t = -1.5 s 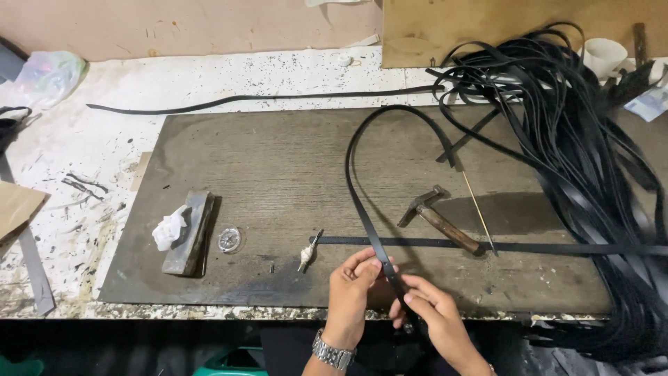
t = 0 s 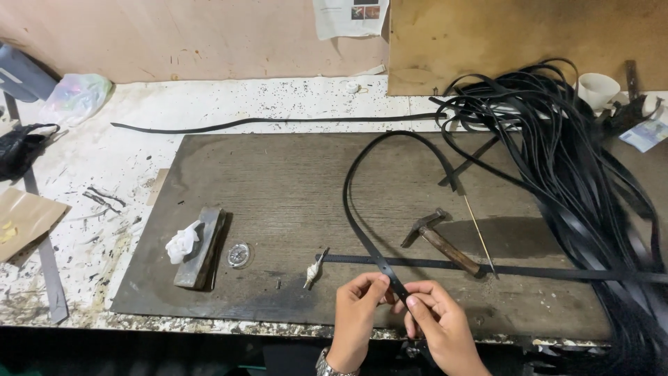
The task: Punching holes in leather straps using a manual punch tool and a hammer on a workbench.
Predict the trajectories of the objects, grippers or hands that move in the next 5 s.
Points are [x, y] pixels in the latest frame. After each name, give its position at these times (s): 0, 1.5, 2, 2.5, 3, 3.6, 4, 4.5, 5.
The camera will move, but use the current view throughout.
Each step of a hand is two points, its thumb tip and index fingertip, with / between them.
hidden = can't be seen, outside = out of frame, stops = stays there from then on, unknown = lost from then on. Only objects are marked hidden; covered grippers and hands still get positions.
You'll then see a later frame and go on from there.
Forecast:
thin wooden stick tool with metal tip: [479, 234] [479, 234] [479, 234] [479, 227] [485, 273] [458, 315] [427, 337] [436, 320] [448, 349]
left hand: [387, 276]/[395, 283] [389, 284]/[392, 299] [392, 289]/[395, 303] [381, 289]/[389, 298] [380, 295]/[389, 295] [385, 301]/[389, 296] [383, 303]/[388, 299] [383, 298]/[387, 295] [382, 298]/[385, 292]
right hand: [410, 296]/[402, 293] [393, 304]/[393, 290] [406, 287]/[398, 286] [482, 233]/[486, 234] [476, 277]/[481, 269] [438, 309]/[430, 305] [415, 326]/[416, 320] [443, 326]/[429, 319] [452, 341]/[428, 340]

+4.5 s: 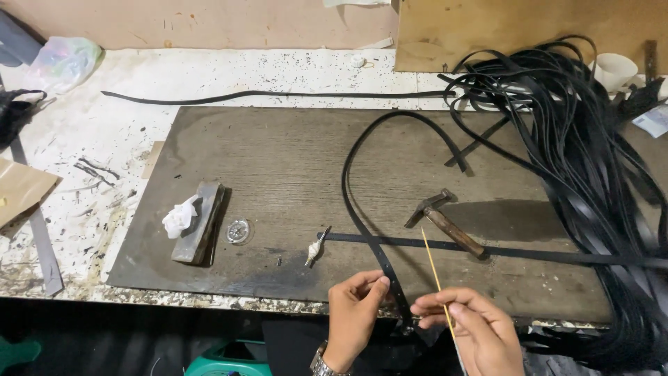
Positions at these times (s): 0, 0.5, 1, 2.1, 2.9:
thin wooden stick tool with metal tip: [444, 302] [459, 332] [446, 332] [468, 280] [464, 210]
left hand: [387, 279]/[391, 277] [386, 279]/[389, 273] [390, 282]/[392, 276] [375, 272]/[382, 270] [385, 266]/[388, 261]
right hand: [448, 309]/[434, 301] [462, 324]/[435, 322] [432, 315]/[417, 319] [463, 280]/[449, 269] [404, 289]/[396, 282]

